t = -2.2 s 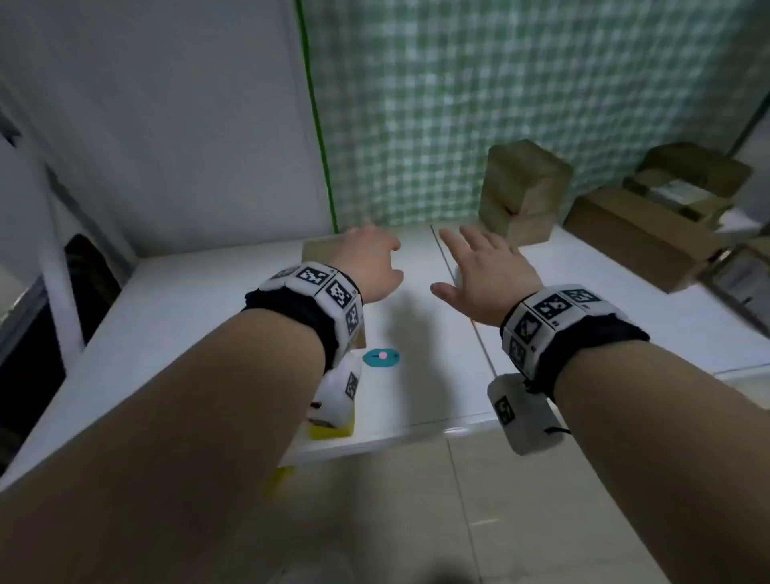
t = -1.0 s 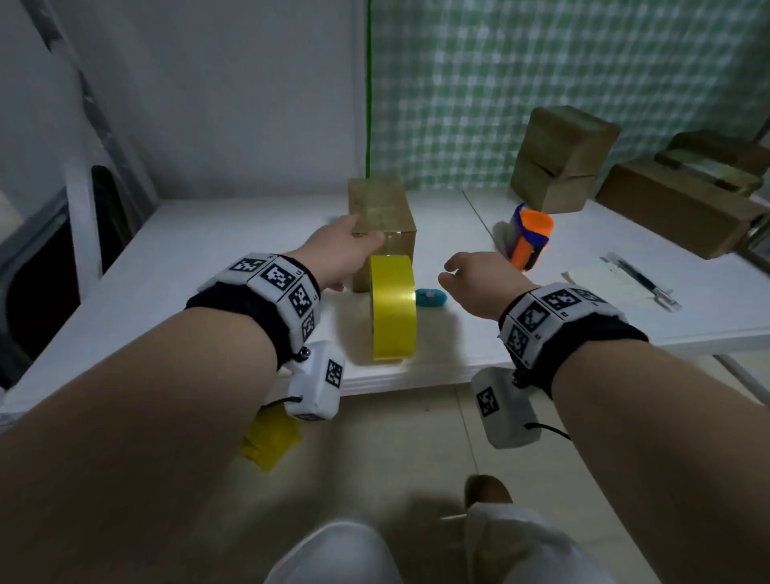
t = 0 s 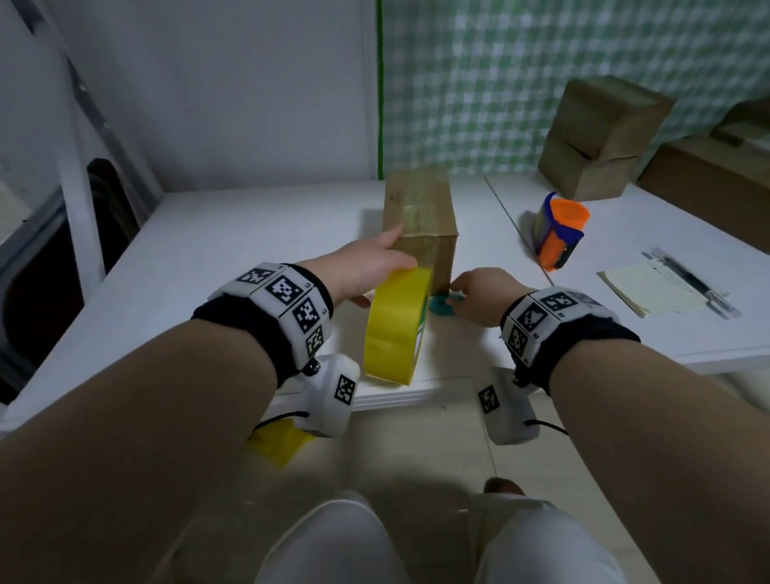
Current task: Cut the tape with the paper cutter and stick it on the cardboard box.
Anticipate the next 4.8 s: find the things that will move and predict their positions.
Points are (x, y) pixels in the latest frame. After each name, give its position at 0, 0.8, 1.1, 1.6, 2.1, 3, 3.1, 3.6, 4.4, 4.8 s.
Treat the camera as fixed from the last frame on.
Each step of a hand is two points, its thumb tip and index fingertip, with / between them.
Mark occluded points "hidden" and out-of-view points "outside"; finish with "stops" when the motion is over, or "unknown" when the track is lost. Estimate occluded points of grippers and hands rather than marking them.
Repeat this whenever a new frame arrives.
small teal paper cutter: (443, 305) (441, 317) (480, 294) (527, 189) (456, 227) (446, 238) (446, 237) (442, 234) (450, 242) (443, 247)
small brown cardboard box: (421, 225) (440, 224) (474, 229) (474, 237) (486, 251) (491, 255) (490, 255) (490, 254) (483, 247) (483, 246)
left hand: (419, 257)/(401, 222) (430, 280)/(409, 228) (449, 287)/(443, 228) (448, 293)/(444, 236) (436, 273)/(421, 289) (435, 267)/(422, 280) (433, 268)/(421, 282) stops
right hand: (453, 295)/(457, 291) (433, 322)/(452, 324) (492, 290)/(497, 285) (540, 195)/(534, 185) (459, 228)/(457, 219) (442, 243)/(446, 248) (442, 244)/(451, 248) (451, 231)/(439, 239) (442, 243)/(444, 245) (435, 248)/(444, 251)

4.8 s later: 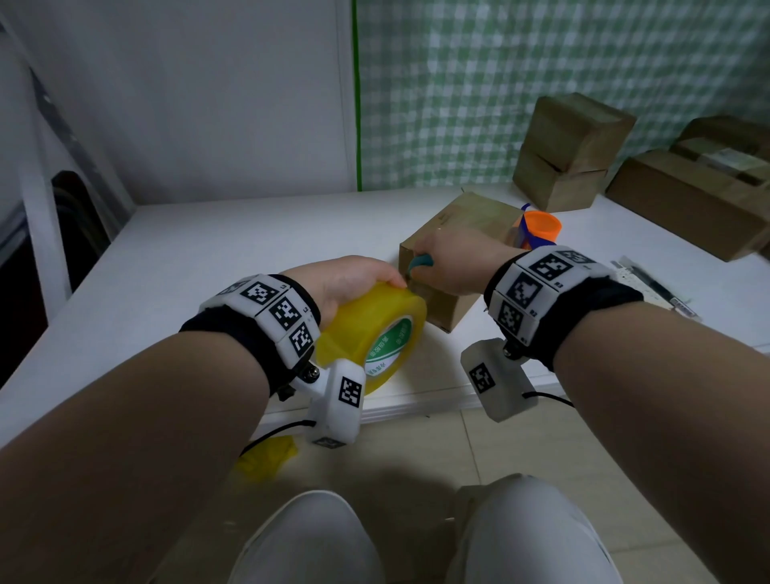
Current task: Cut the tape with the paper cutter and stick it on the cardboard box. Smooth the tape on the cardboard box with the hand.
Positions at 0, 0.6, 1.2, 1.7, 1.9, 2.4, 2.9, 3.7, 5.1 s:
yellow tape roll: (374, 335) (374, 334) (372, 335) (367, 322) (368, 333) (370, 334) (327, 328) (353, 351) (353, 351)
small teal paper cutter: (421, 261) (431, 255) (434, 255) (439, 255) (448, 261) (430, 273) (438, 270) (467, 253) (484, 238)
small brown cardboard box: (460, 259) (459, 259) (448, 255) (454, 258) (454, 260) (454, 260) (455, 261) (451, 260) (438, 267)
left hand: (411, 284)/(401, 300) (412, 284)/(398, 301) (419, 290)/(400, 298) (409, 282)/(412, 277) (405, 286)/(407, 282) (409, 285)/(398, 290) (354, 291)/(346, 269) (402, 277)/(405, 285) (418, 248)/(415, 230)
right hand: (413, 263)/(422, 265) (422, 271)/(423, 273) (420, 275)/(425, 276) (423, 267)/(424, 276) (427, 263)/(439, 272) (416, 281)/(423, 278) (422, 274)/(438, 286) (454, 250)/(441, 248) (481, 247)/(455, 239)

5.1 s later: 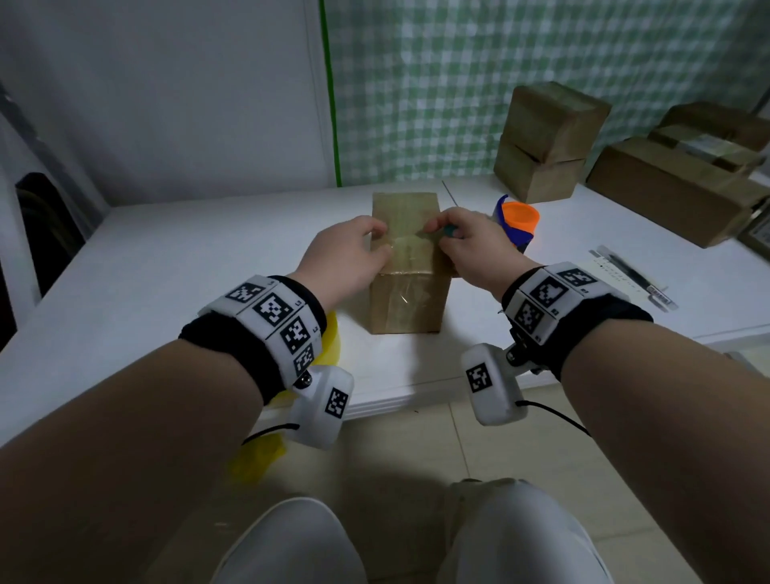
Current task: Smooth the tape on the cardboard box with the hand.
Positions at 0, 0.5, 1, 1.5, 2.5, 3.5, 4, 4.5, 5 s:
small teal paper cutter: (449, 230) (450, 293) (459, 315) stops
left hand: (387, 242)/(386, 223) (405, 261)/(403, 235) (400, 244)/(385, 235) (400, 291)/(381, 249) (388, 272)/(396, 248) (416, 273)/(389, 250) (407, 299)/(384, 259) (401, 280)/(387, 250) (384, 298)/(383, 254)
right hand: (451, 239)/(426, 232) (459, 279)/(435, 276) (422, 245)/(427, 234) (423, 294)/(441, 248) (415, 276)/(414, 245) (427, 263)/(415, 245) (404, 272)/(414, 248) (407, 286)/(421, 254) (397, 279)/(420, 254)

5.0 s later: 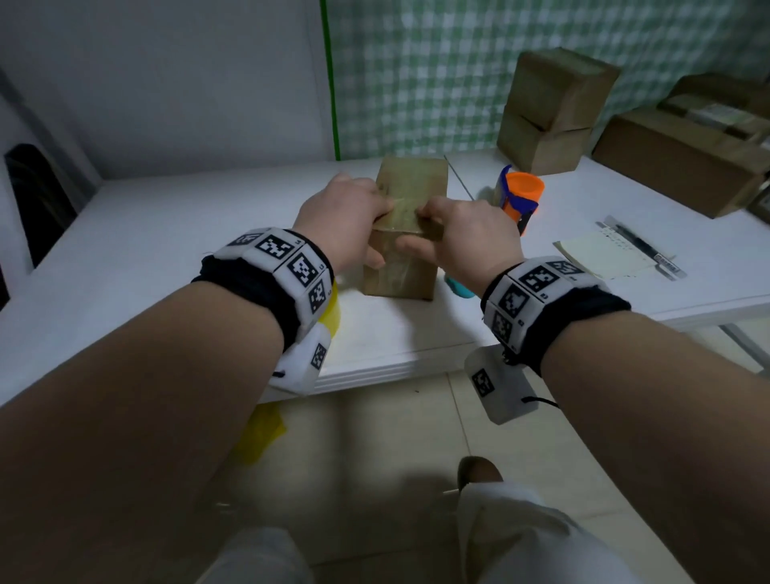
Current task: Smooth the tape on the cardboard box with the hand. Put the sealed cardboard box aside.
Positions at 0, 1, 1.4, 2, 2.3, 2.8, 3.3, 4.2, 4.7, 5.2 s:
yellow tape roll: (328, 315) (328, 315) (328, 315) (328, 315) (328, 315) (328, 315) (328, 315) (328, 315) (282, 316) (361, 281)
small brown cardboard box: (407, 226) (404, 227) (402, 226) (405, 227) (407, 223) (394, 212) (447, 129) (465, 148) stops
left hand: (385, 263)/(383, 218) (374, 255)/(390, 207) (372, 247)/(391, 204) (392, 237)/(388, 207) (373, 228)/(389, 215) (375, 216)/(379, 162) (390, 152)/(403, 132) (365, 214)/(367, 208) (329, 331)/(329, 263) (354, 255)/(340, 200)
right hand: (398, 240)/(422, 217) (406, 248)/(432, 219) (381, 247)/(427, 212) (382, 244)/(426, 208) (399, 227)/(434, 217) (382, 215)/(421, 176) (441, 132)/(477, 117) (444, 210)/(460, 223) (430, 262)/(428, 269) (373, 237)/(392, 207)

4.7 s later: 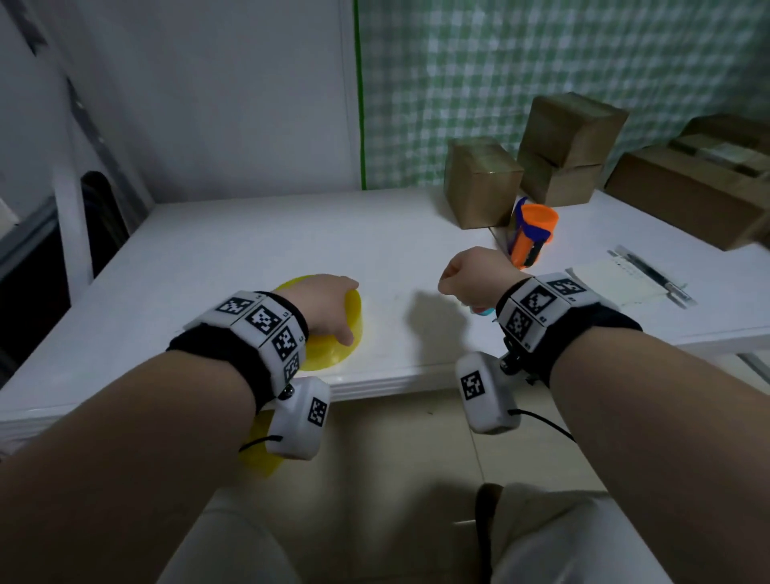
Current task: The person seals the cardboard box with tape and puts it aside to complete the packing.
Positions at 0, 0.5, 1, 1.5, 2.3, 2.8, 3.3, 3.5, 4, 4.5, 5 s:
yellow tape roll: (316, 323) (389, 292) (405, 312) (405, 313) (399, 313) stops
left hand: (353, 342)/(355, 281) (380, 272)/(369, 225) (404, 296)/(378, 243) (398, 276)/(391, 236) (394, 251)/(401, 232) (388, 255)/(395, 219) (385, 248)/(388, 251) (386, 243)/(386, 247) (386, 241)/(381, 227) (376, 259)/(385, 254) (386, 259)/(392, 245)
right hand: (448, 282)/(446, 289) (398, 258)/(415, 232) (406, 300)/(415, 252) (407, 304)/(415, 257) (397, 284)/(401, 255) (406, 251)/(405, 258) (407, 239)/(408, 242) (407, 237)/(409, 239) (408, 245)/(403, 236) (418, 248)/(413, 250) (408, 252)/(404, 245)

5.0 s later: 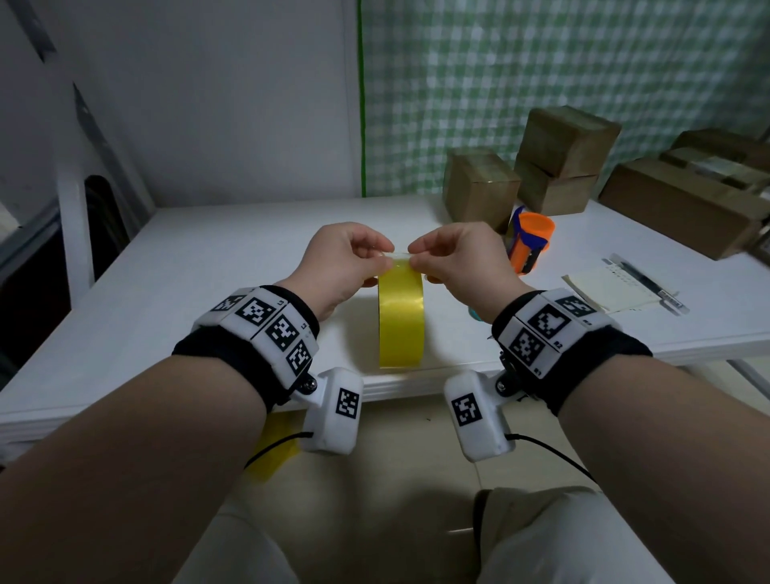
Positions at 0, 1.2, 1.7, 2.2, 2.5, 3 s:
yellow tape roll: (401, 314) (407, 318) (406, 318) (399, 280) (408, 263) (411, 276)
small teal paper cutter: (475, 313) (475, 313) (475, 313) (479, 305) (429, 285) hidden
left hand: (390, 264)/(395, 250) (397, 253)/(385, 262) (399, 266)/(397, 281) (412, 237)/(399, 224) (423, 244)/(410, 222) (442, 284)/(444, 270)
right hand: (411, 257)/(407, 251) (399, 249)/(410, 263) (406, 264)/(421, 266) (486, 300)/(488, 282) (435, 296)/(441, 277) (456, 288)/(449, 287)

